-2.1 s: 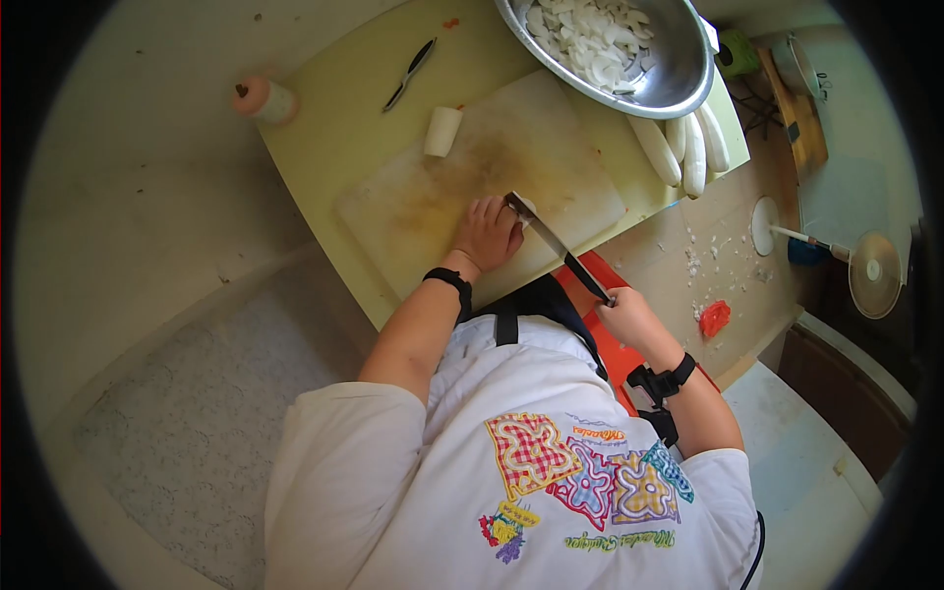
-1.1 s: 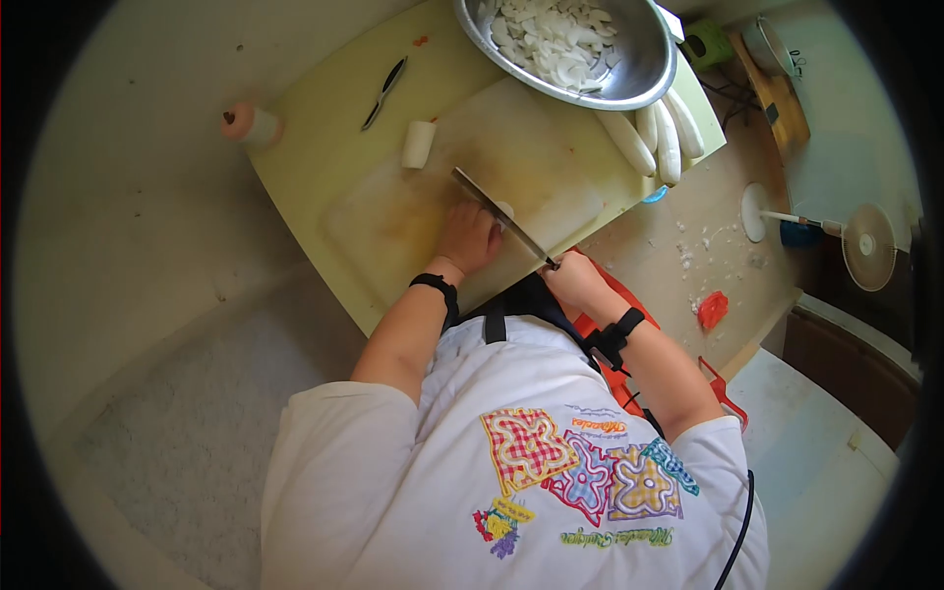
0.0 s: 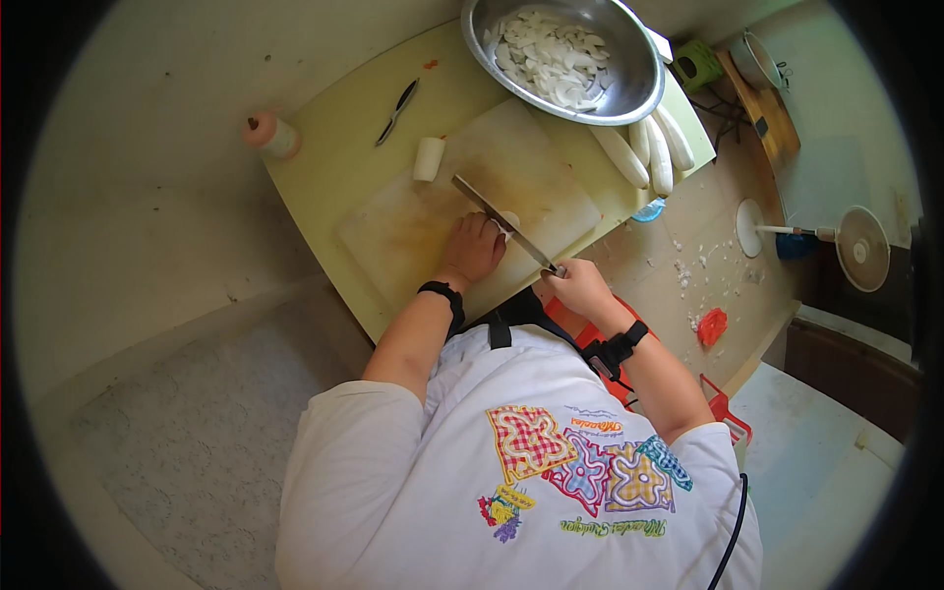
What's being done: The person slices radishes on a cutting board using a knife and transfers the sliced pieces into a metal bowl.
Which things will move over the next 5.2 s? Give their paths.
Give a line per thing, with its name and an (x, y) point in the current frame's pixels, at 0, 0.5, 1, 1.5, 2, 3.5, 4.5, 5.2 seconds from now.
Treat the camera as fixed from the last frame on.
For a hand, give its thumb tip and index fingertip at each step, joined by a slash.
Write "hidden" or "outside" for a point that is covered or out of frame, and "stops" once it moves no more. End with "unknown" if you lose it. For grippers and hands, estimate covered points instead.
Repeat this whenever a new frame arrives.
steel cleaver knife: (507, 227) (504, 229) (504, 224) (498, 223) (505, 214) (495, 223) (500, 210) (508, 206)
right hand: (546, 273)/(550, 271) (542, 274)/(548, 275) (546, 269)/(548, 269) (540, 266)/(546, 270) (544, 255)/(557, 270) (540, 265)/(547, 272) (539, 258)/(546, 263) (556, 249)/(561, 247)

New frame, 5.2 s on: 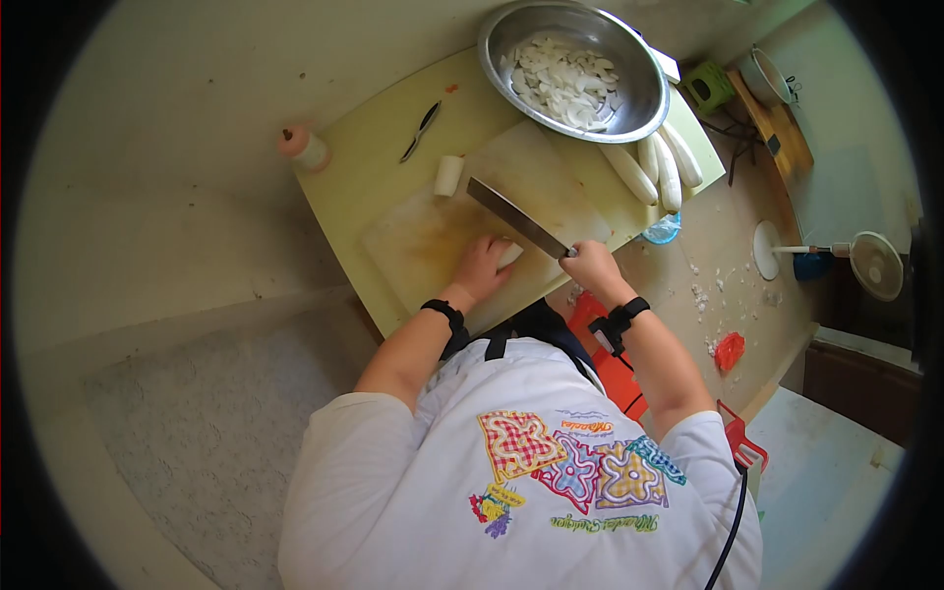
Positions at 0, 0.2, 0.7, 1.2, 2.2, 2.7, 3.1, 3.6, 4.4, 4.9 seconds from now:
peeled white radish piece: (509, 255) (516, 251) (523, 243) stops
left hand: (509, 266)/(507, 243) (518, 260)/(516, 238) (526, 253)/(524, 232) stops

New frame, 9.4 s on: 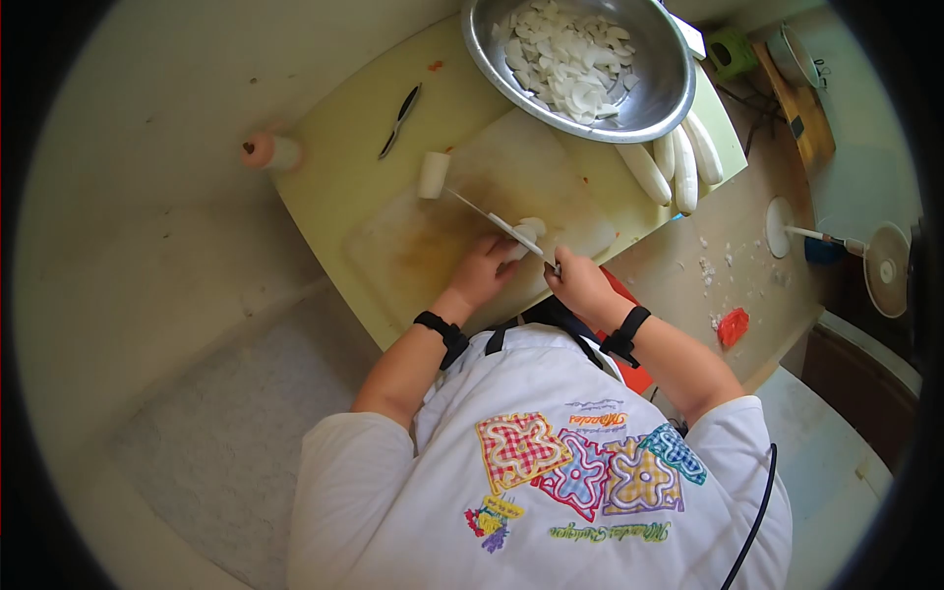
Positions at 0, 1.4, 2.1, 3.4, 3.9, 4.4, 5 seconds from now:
steel cleaver knife: (506, 230) (509, 238) (505, 231) (513, 241) (512, 242) (522, 248) (501, 231)
right hand: (548, 271)/(560, 265) (554, 282)/(572, 277) (548, 274)/(562, 270) (553, 284)/(570, 280) (556, 287)/(573, 283) (567, 296)/(579, 290) (544, 275)/(556, 271)

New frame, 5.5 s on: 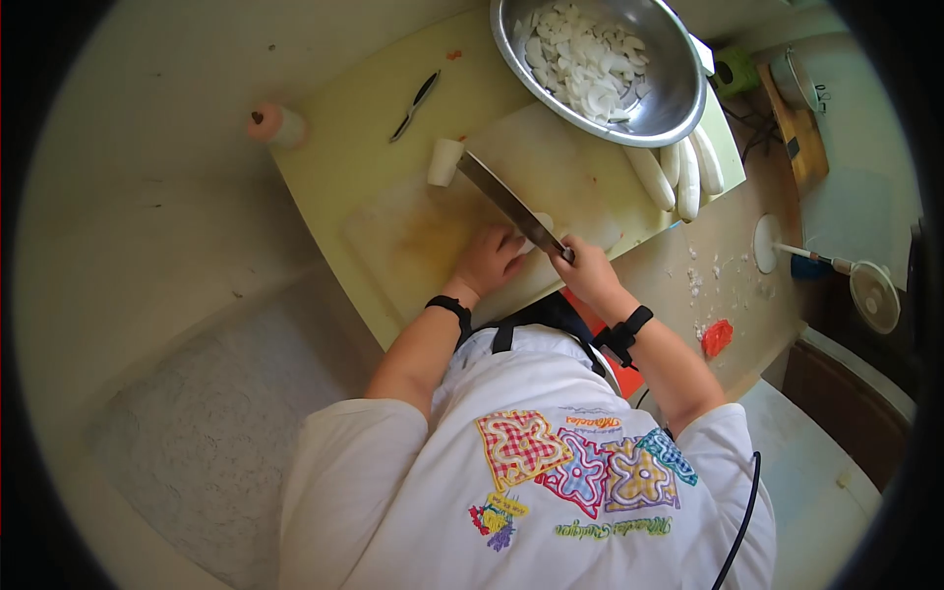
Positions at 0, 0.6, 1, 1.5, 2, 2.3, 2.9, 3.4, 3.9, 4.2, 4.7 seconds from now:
steel cleaver knife: (513, 206) (523, 230) (521, 230) (540, 245) (514, 220) (516, 220) (527, 228) (523, 232) (527, 238) (524, 234) (517, 222)
right hand: (550, 254)/(563, 253) (560, 282)/(567, 274) (560, 280)/(567, 274) (577, 296)/(586, 294) (551, 272)/(556, 265) (552, 272)/(559, 265) (561, 284)/(568, 279) (559, 287)/(566, 281) (564, 293)/(572, 286) (561, 287)/(566, 278) (556, 272)/(562, 266)

